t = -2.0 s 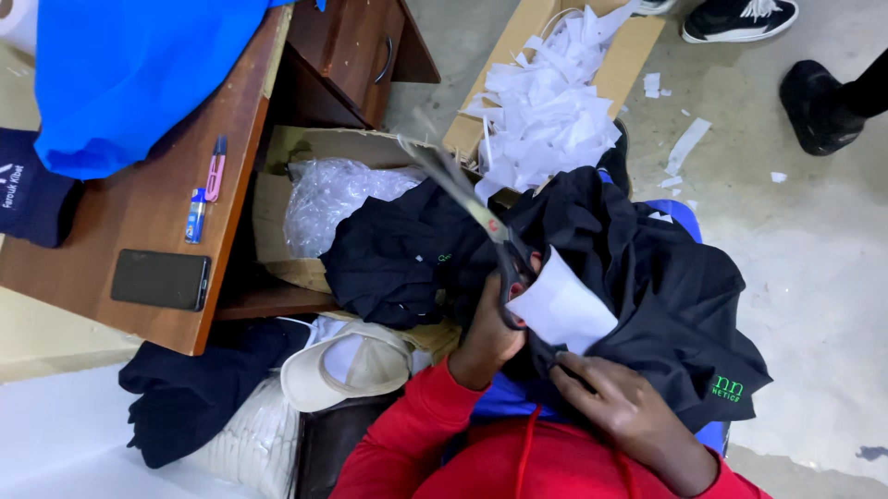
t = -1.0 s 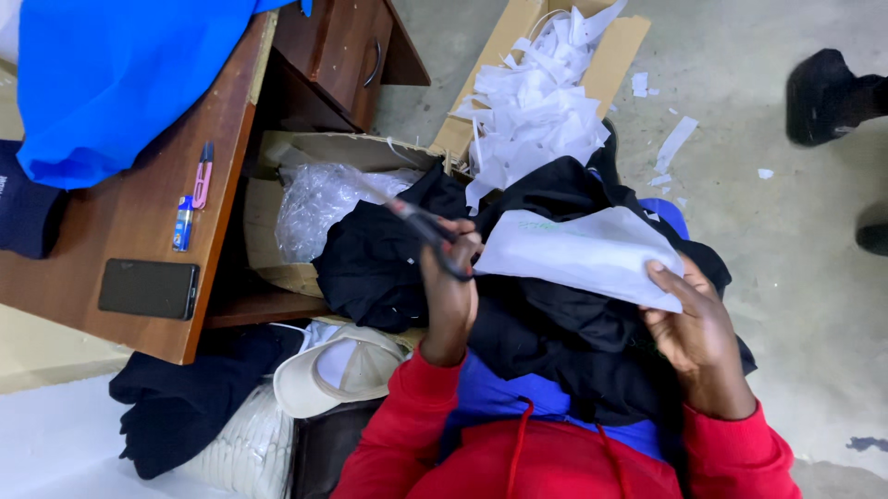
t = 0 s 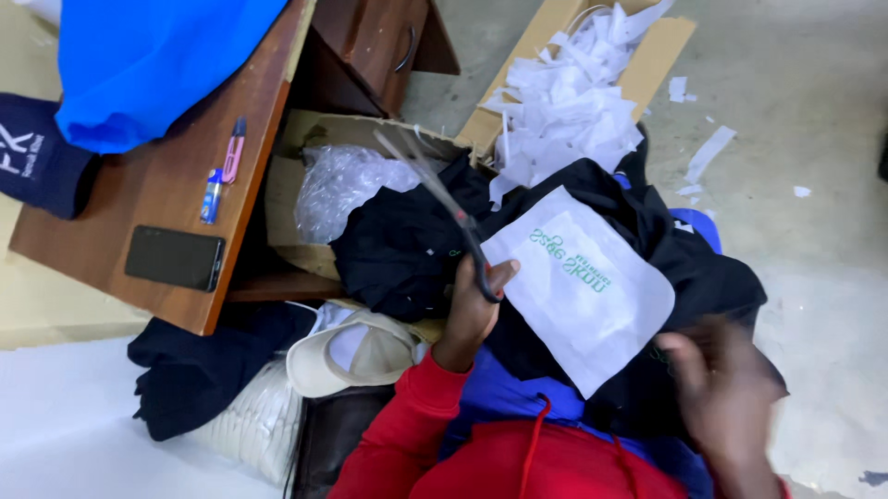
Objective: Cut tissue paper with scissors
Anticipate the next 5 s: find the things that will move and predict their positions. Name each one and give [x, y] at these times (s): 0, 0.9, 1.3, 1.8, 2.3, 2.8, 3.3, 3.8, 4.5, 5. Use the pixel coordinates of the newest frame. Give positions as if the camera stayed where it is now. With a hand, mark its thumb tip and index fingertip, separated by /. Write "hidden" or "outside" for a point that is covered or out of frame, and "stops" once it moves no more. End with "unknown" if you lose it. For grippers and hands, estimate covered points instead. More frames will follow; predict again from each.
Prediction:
large black-handled scissors: [462, 220] [575, 266] [544, 212] [514, 391] [513, 390] [536, 356] [553, 346] [561, 348] [576, 324] [579, 306]
white tissue sheet with green lettering: [580, 288] [660, 285] [650, 281] [663, 268] [659, 266] [648, 267] [648, 271] [646, 274] [644, 277] [645, 284]
black embroidered garment: [597, 201] [554, 244] [573, 231] [562, 240] [559, 236] [555, 235] [551, 229] [550, 225] [544, 224] [543, 228]
left hand: [516, 264]/[487, 271] [602, 332]/[596, 320] [585, 264]/[568, 266] [484, 433]/[471, 422] [478, 436]/[454, 427] [518, 413]/[497, 409] [530, 406]/[503, 402] [543, 397]/[526, 393] [568, 373]/[557, 371] [570, 361]/[550, 351]
right hand: [655, 344]/[677, 328] [640, 316]/[642, 291] [614, 305]/[621, 286] [649, 280]/[658, 251] [652, 274]/[664, 249] [632, 281]/[647, 252] [624, 291]/[636, 262] [619, 302]/[638, 267] [609, 315]/[615, 284] [597, 332]/[600, 303]

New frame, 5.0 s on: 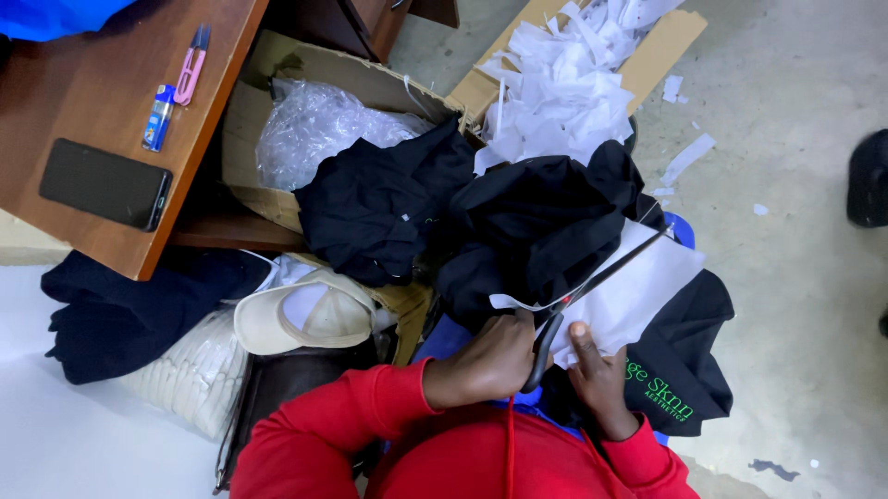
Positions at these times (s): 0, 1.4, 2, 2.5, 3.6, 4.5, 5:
large black-handled scissors: [565, 302] [551, 165] [448, 145] [475, 204] [516, 237] [511, 319] [537, 313]
white tissue sheet with green lettering: [631, 288] [544, 271] [532, 225] [607, 261] [648, 255] [660, 253] [661, 257]
white tissue offcut: hidden [680, 195] [589, 87] hidden hidden hidden hidden
black embroidered garment: [538, 215] [578, 200] [556, 194] [592, 207] [589, 217] [565, 219] [563, 221]
left hand: [547, 356]/[528, 344] [562, 221]/[564, 207] [497, 177]/[494, 170] [544, 232]/[527, 245] [547, 310]/[544, 292] [480, 362]/[467, 337] [508, 359]/[491, 334]
right hand: [577, 329]/[582, 300] [657, 226]/[631, 223] [598, 88]/[596, 113] [655, 291]/[657, 269] [577, 288]/[578, 292] [638, 282]/[632, 283] [627, 285]/[623, 301]

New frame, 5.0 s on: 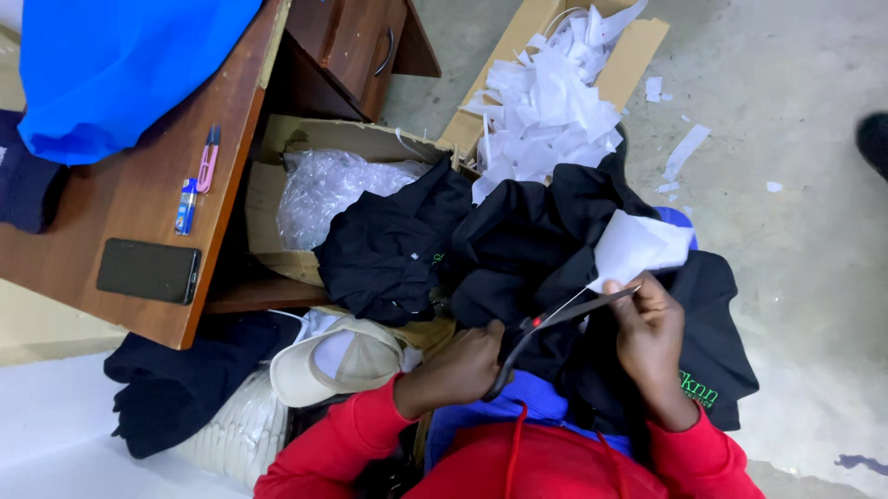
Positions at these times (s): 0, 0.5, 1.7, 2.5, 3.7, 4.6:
large black-handled scissors: [536, 323] [544, 314] [499, 335] [514, 333] [530, 338] [535, 336]
white tissue sheet with green lettering: [638, 249] [623, 259] [647, 294] [625, 292] [621, 299] [611, 308]
left hand: [515, 371]/[497, 350] [517, 361]/[500, 344] [450, 355]/[451, 339] [473, 369]/[465, 353] [485, 377]/[480, 359] [492, 374]/[487, 358]
right hand: [612, 282]/[613, 298] [587, 303]/[590, 320] [627, 290]/[634, 284] [595, 327]/[595, 309] [563, 348]/[565, 336] [541, 352]/[538, 343]

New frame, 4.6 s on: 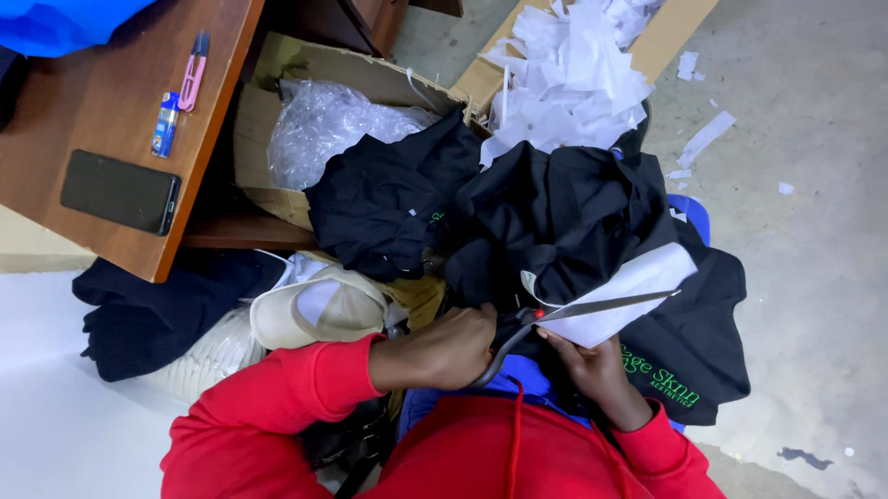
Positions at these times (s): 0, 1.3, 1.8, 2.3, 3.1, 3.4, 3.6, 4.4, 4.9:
large black-handled scissors: [540, 315] [552, 303] [539, 305] [496, 331] [527, 296] [549, 300] [571, 290] [622, 247] [618, 249]
white tissue sheet with green lettering: [622, 295] [613, 319] [584, 323] [625, 320] [589, 323] [611, 298] [633, 281] [661, 251] [658, 275]
black embroidered garment: [569, 215] [579, 218] [583, 221] [586, 220] [598, 226] [588, 216] [590, 214] [586, 201] [589, 205]
left hand: [490, 348]/[486, 331] [490, 327]/[493, 306] [473, 324]/[483, 300] [445, 348]/[445, 338] [501, 352]/[497, 334] [529, 363]/[530, 343] [563, 347]/[562, 327] [619, 303]/[616, 271] [613, 304]/[613, 276]
right hand: [541, 330]/[540, 320] [533, 345]/[536, 325] [599, 334]/[597, 330] [656, 313]/[685, 300] [646, 333]/[644, 322] [662, 303]/[655, 297] [665, 304]/[682, 272] [675, 294]/[681, 289] [707, 293]/[682, 277]

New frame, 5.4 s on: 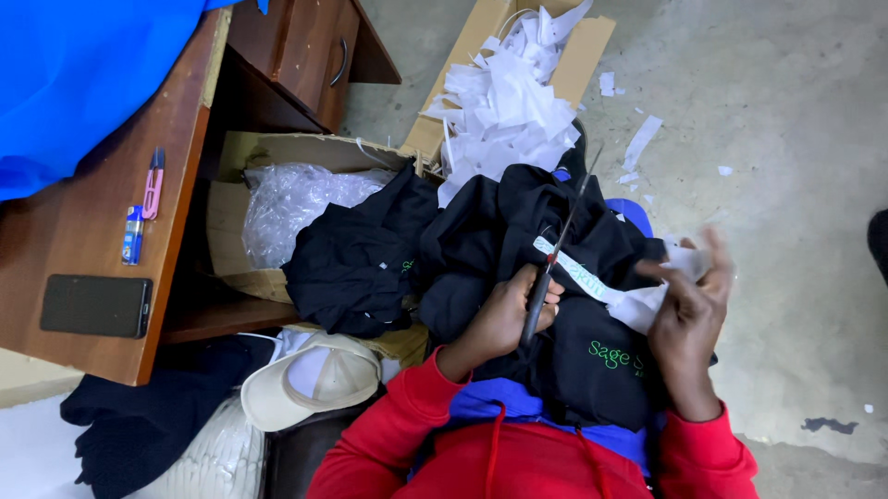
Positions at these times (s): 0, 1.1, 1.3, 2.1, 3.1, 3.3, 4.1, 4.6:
large black-handled scissors: [552, 258] [524, 334] [498, 348] [532, 307] [499, 254] [538, 196] [343, 241] [361, 220]
white tissue sheet with green lettering: [641, 298] [591, 283] [589, 281] [585, 319] [553, 319] [556, 315] [570, 287] [516, 129]
black embroidered garment: [520, 225] [508, 231] [503, 226] [502, 230] [492, 218] [513, 221] [350, 258] [340, 238]
left hand: [555, 307]/[553, 289] [502, 394]/[503, 389] [482, 405]/[470, 403] [510, 347]/[492, 338] [507, 275]/[483, 253] [536, 245]/[513, 219] [352, 271]/[340, 271] [392, 238]/[379, 246]
right hand: [679, 300]/[643, 269] [590, 257]/[575, 252] [585, 249]/[568, 251] [573, 289]/[558, 302] [538, 294]/[537, 304] [543, 292]/[547, 305] [558, 263]/[556, 272] [523, 103]/[513, 108]

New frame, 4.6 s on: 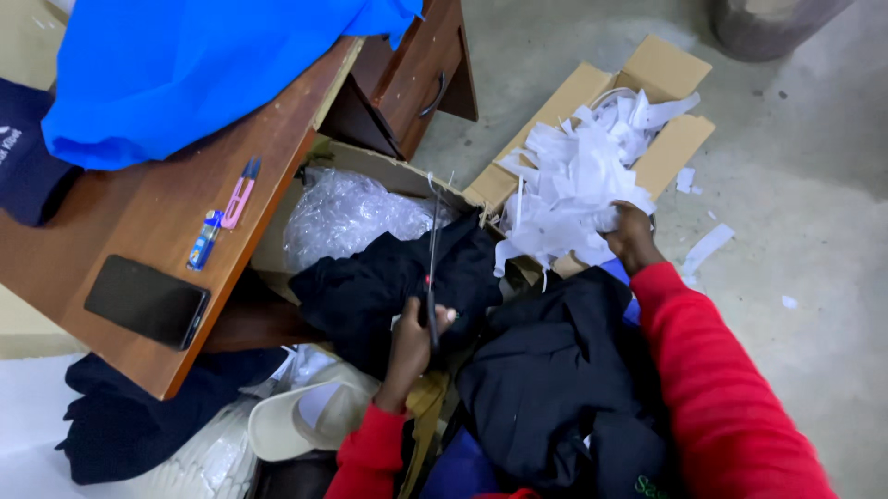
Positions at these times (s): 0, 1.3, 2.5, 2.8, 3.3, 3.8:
large black-handled scissors: [429, 280] [602, 370] [617, 365] [681, 441] [615, 322] [682, 363]
black embroidered garment: [402, 294] [406, 326] stops
black garment with green logo: [631, 464] [653, 410] [653, 413] [669, 412] [646, 387] [649, 418]
plain white tissue sheet: hidden hidden hidden hidden [620, 460] [581, 475]
left hand: [457, 311]/[438, 310] [610, 447]/[594, 422] [645, 458]/[618, 412] outside/[681, 477] [625, 396]/[608, 375] [680, 439]/[661, 402]
right hand: [619, 199]/[605, 199] [792, 396]/[806, 399] [674, 440]/[654, 427] [635, 423]/[625, 403] [689, 411]/[674, 389] [619, 461]/[589, 434]

